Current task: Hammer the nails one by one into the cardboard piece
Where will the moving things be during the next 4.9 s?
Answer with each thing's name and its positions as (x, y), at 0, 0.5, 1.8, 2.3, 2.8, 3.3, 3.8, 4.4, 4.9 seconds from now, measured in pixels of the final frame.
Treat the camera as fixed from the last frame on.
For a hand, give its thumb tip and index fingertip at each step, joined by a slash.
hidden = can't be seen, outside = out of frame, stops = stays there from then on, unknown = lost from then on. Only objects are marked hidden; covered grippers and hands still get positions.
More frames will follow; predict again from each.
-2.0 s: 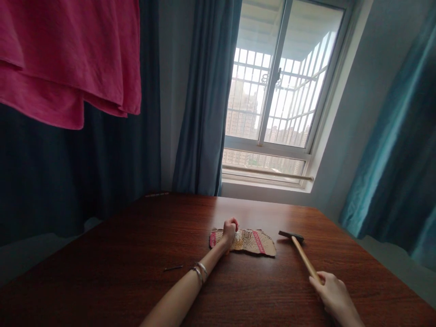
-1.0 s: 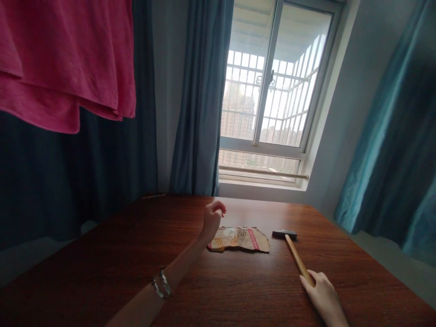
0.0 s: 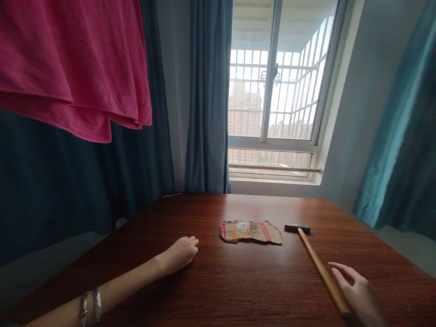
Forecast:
small metal nail: hidden hidden (235, 245) (243, 237) (245, 237) (262, 227) (259, 224) stops
left hand: (192, 255)/(193, 258) (195, 251)/(197, 254) (232, 250)/(234, 251) (243, 237)/(244, 239) (246, 239)/(247, 242) (244, 227)/(243, 216) (256, 227)/(255, 212) (254, 229)/(254, 215) (256, 228)/(256, 219)
right hand: (335, 270)/(330, 266) (298, 262)/(292, 261) (236, 248)/(236, 254) (244, 240)/(241, 245) (246, 239)/(245, 238) (263, 226)/(261, 225) (260, 221)/(257, 222) stops

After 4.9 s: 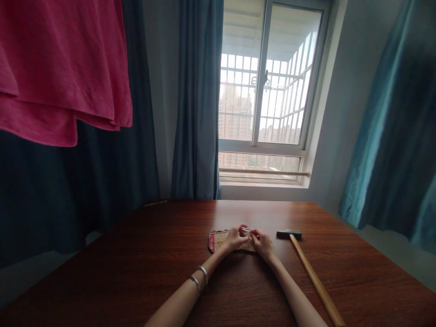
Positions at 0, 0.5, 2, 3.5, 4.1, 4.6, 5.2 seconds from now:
wooden-handled hammer: (308, 267) (308, 267) (304, 264) (275, 247) (275, 247) (272, 251) (271, 252)
right hand: (252, 234)/(249, 234) (253, 235)/(248, 235) (287, 239)/(288, 235) (274, 246)/(269, 248) (273, 246)/(272, 251) stops

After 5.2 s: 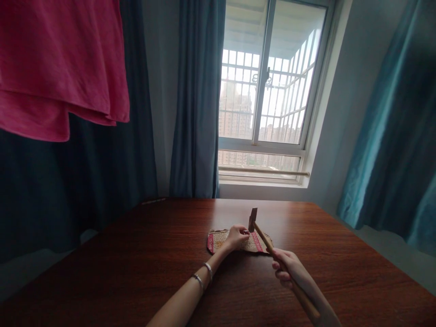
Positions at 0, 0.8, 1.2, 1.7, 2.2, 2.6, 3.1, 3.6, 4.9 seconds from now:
wooden-handled hammer: (273, 253) (275, 252) (272, 254) (274, 254) (272, 252) (269, 253) (265, 251) (261, 252) (269, 252)
left hand: (248, 235)/(250, 234) (248, 236)/(250, 234) (248, 235)/(250, 234) (249, 235)/(250, 226) (241, 236)/(241, 233) (243, 235)/(242, 235) stops
right hand: (272, 248)/(273, 255) (273, 247)/(273, 254) (271, 248)/(274, 258) (272, 249)/(273, 257) (270, 248)/(271, 255) (267, 247)/(268, 254) (262, 244)/(261, 251) (258, 244)/(261, 252) (267, 246)/(269, 254)

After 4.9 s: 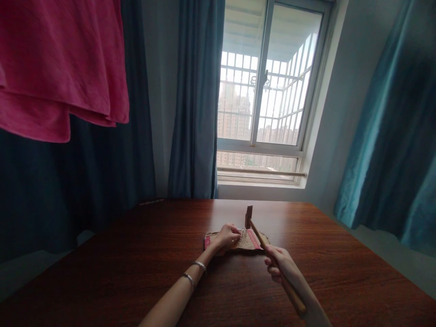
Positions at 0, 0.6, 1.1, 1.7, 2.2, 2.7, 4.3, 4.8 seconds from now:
wooden-handled hammer: (266, 251) (274, 255) (269, 257) (208, 271) (171, 280) (149, 277) (143, 270) (143, 270)
left hand: (241, 236)/(240, 238) (238, 237)/(240, 234) (223, 208)/(222, 213) (217, 253)/(211, 260) (185, 256)/(173, 266) (164, 253)/(153, 261) (233, 263)/(233, 240) (230, 253)/(231, 247)
right hand: (264, 245)/(266, 253) (272, 254)/(271, 259) (265, 274)/(267, 254) (205, 297)/(201, 269) outside/(176, 284) (209, 307)/(209, 288) (248, 254)/(248, 234) (249, 254)/(248, 235)

